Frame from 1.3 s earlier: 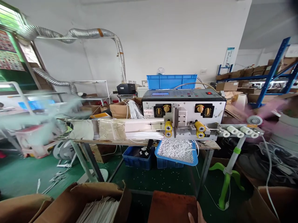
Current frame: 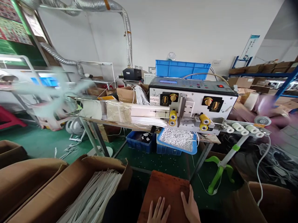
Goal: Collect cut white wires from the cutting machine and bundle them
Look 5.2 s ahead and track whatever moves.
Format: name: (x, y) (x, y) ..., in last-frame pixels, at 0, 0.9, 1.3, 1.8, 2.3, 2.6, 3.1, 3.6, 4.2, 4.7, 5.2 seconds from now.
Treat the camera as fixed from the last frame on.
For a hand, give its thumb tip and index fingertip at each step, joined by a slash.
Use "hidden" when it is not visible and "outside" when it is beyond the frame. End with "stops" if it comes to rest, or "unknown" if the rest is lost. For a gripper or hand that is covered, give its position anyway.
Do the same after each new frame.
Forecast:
large bundle of cut white wires: (147, 121) (153, 122) (150, 125) (187, 177) (196, 208) (194, 144) (187, 132) (157, 145) (124, 178) outside outside
left hand: (164, 215)/(169, 205) (154, 126)/(153, 116) (151, 126)/(153, 123) outside (237, 181)/(232, 183) (227, 119)/(222, 128) (202, 110)/(201, 116) (168, 143)/(163, 147) (114, 156)/(114, 170) outside (181, 215)/(178, 210)
right hand: (183, 192)/(188, 185) (173, 196)/(172, 191) (173, 196)/(171, 193) unknown

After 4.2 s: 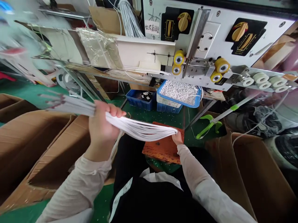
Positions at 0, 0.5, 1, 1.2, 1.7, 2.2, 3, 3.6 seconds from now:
large bundle of cut white wires: (126, 125) (144, 173) (153, 164) (152, 159) (153, 157) (143, 151) (134, 151) (151, 150)
small bunch of cut white wires: hidden hidden hidden hidden (145, 73) (141, 71) (138, 129) (156, 147)
left hand: (99, 98)/(107, 114) (77, 168)/(82, 169) (175, 149)/(173, 146) (169, 144)/(168, 145) (163, 142)/(162, 146) (147, 138)/(149, 142) (140, 133)/(143, 140) (155, 136)/(159, 138)
right hand: (172, 133)/(169, 131) (179, 146)/(180, 150) (174, 139)/(172, 141) (168, 135)/(163, 119) (160, 128)/(158, 115) (159, 73)/(160, 74) (149, 135)/(149, 143) (152, 125)/(148, 122)

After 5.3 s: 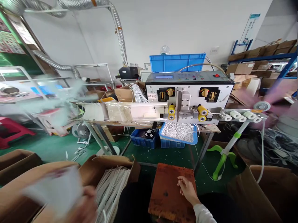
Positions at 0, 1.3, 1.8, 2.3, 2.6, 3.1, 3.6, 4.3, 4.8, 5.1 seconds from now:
large bundle of cut white wires: hidden hidden (165, 188) (159, 186) (148, 189) (143, 190) (141, 191) (141, 195) (154, 200) (155, 200)
small bunch of cut white wires: hidden (146, 120) (146, 120) (146, 120) (146, 120) (146, 120) (147, 120) (148, 173) (159, 196) (159, 196)
right hand: (179, 180)/(177, 180) (177, 181)/(177, 183) (178, 181)/(177, 182) (167, 153)/(163, 150) (159, 131)/(160, 129) (157, 122)/(159, 122) (159, 115)/(159, 114) (149, 186)/(150, 195) (155, 166)/(154, 170) (154, 171)/(153, 155)

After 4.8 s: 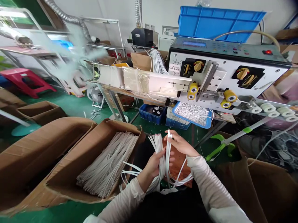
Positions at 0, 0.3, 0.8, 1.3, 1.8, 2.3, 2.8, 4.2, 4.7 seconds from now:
large bundle of cut white wires: (161, 162) (162, 162) (164, 159) (164, 159) (167, 160) (168, 160) (167, 160) hidden hidden
left hand: (166, 148)/(168, 149) (167, 151)/(170, 152) (170, 155)/(172, 157) (171, 160)/(170, 165) (173, 166)/(173, 170) stops
right hand: (167, 138)/(164, 141) (165, 141)/(164, 129) (165, 144)/(163, 137) (178, 140)/(175, 142) (177, 150)/(176, 152) stops

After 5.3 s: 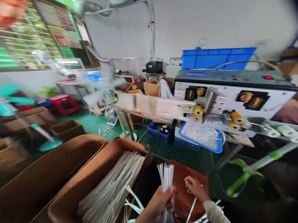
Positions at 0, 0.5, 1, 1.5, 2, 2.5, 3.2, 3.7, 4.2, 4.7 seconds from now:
large bundle of cut white wires: (167, 186) (168, 181) (171, 181) (162, 178) (157, 178) (156, 178) (150, 179) (164, 183) (166, 187) (164, 184)
small bunch of cut white wires: hidden (171, 116) (171, 116) (171, 116) (171, 116) (171, 116) (165, 135) (173, 189) (173, 189) hidden
left hand: (173, 186)/(176, 192) (174, 189)/(176, 194) (176, 190)/(177, 196) (169, 182)/(171, 187) (165, 184)/(167, 187) (163, 181)/(164, 186) (157, 177)/(158, 180) (172, 174)/(172, 179) (171, 178)/(175, 188) (170, 181)/(173, 181)
right hand: (185, 181)/(185, 182) (188, 179)/(186, 181) (187, 179)/(186, 181) (181, 146)/(178, 143) (179, 122)/(180, 120) (180, 116)/(181, 117) (176, 141)/(170, 140) (167, 165)/(168, 172) (168, 162)/(166, 149) (176, 143)/(175, 136)

